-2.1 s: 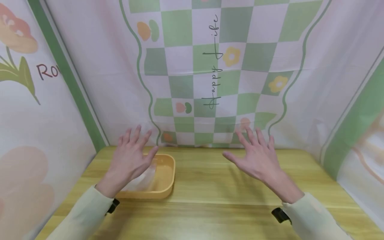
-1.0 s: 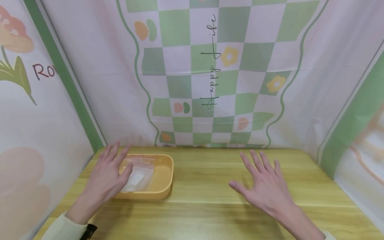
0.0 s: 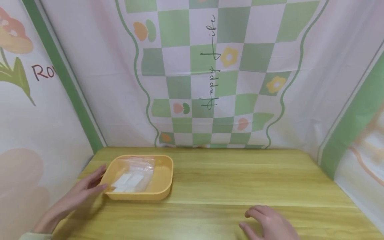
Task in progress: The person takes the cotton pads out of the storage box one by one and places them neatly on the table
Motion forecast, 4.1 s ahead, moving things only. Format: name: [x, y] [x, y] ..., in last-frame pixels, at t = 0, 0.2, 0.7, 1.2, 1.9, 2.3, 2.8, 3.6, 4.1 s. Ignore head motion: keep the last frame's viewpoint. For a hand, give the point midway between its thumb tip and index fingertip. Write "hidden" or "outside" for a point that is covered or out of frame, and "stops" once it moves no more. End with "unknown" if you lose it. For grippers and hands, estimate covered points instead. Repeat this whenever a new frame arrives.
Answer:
yellow plastic storage box: [138, 177] [138, 177] [138, 177] [142, 178] [159, 179] [165, 180] stops
clear zip bag with cotton pad: [139, 174] [139, 174] [139, 174] [144, 175] [158, 177] [163, 179] [163, 178] [159, 177] [157, 176]
left hand: [114, 173] [113, 175] [113, 179] [117, 180] [135, 182] [142, 182] stops
right hand: [248, 222] [248, 227] [250, 227] [251, 228] [247, 222] [230, 203] [188, 173] [168, 177] [172, 178]

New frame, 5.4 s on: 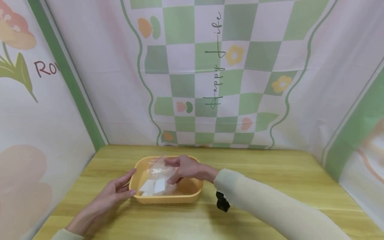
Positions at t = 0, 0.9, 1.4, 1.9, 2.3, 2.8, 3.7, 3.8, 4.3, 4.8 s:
clear zip bag with cotton pad: [164, 175] [190, 162] [222, 166] [223, 174] [223, 173] [225, 174] [223, 176] [223, 176] [221, 177] [216, 172]
right hand: [174, 171] [201, 149] [230, 154] [233, 165] [233, 167] stops

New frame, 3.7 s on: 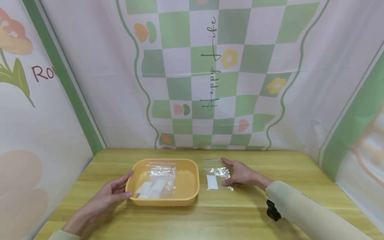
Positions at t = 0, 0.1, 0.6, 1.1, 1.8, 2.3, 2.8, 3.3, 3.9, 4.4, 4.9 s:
right hand: [230, 170] [230, 170] [229, 171] [230, 169] [209, 162] [182, 171] [178, 179] [175, 179] [162, 173] [160, 175] [165, 171]

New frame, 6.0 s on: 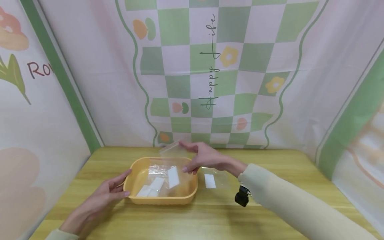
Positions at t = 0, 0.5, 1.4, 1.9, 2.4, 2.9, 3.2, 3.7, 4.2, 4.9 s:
clear zip bag with cotton pad: [178, 165] [199, 166] [223, 203] [225, 212] [225, 214] stops
right hand: [189, 156] [212, 157] [239, 192] [240, 201] [239, 205] [239, 206] [237, 213] [237, 218] [239, 206] [203, 183]

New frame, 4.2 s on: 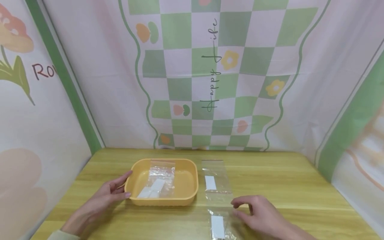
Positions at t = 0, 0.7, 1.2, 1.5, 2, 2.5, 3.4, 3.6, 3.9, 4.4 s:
right hand: [239, 208] [203, 184] [179, 181] [176, 184] [176, 189] [181, 184] [179, 181] [177, 177] [172, 177] [167, 177]

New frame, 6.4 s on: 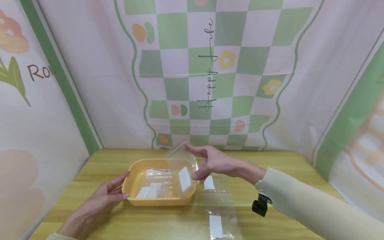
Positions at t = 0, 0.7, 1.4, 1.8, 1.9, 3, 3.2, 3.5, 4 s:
clear zip bag with cotton pad: [185, 168] [217, 181] [244, 206] [248, 213] stops
right hand: [196, 160] [232, 173] [258, 197] [266, 206] [266, 207] [265, 210] [265, 210] [264, 211] [264, 213]

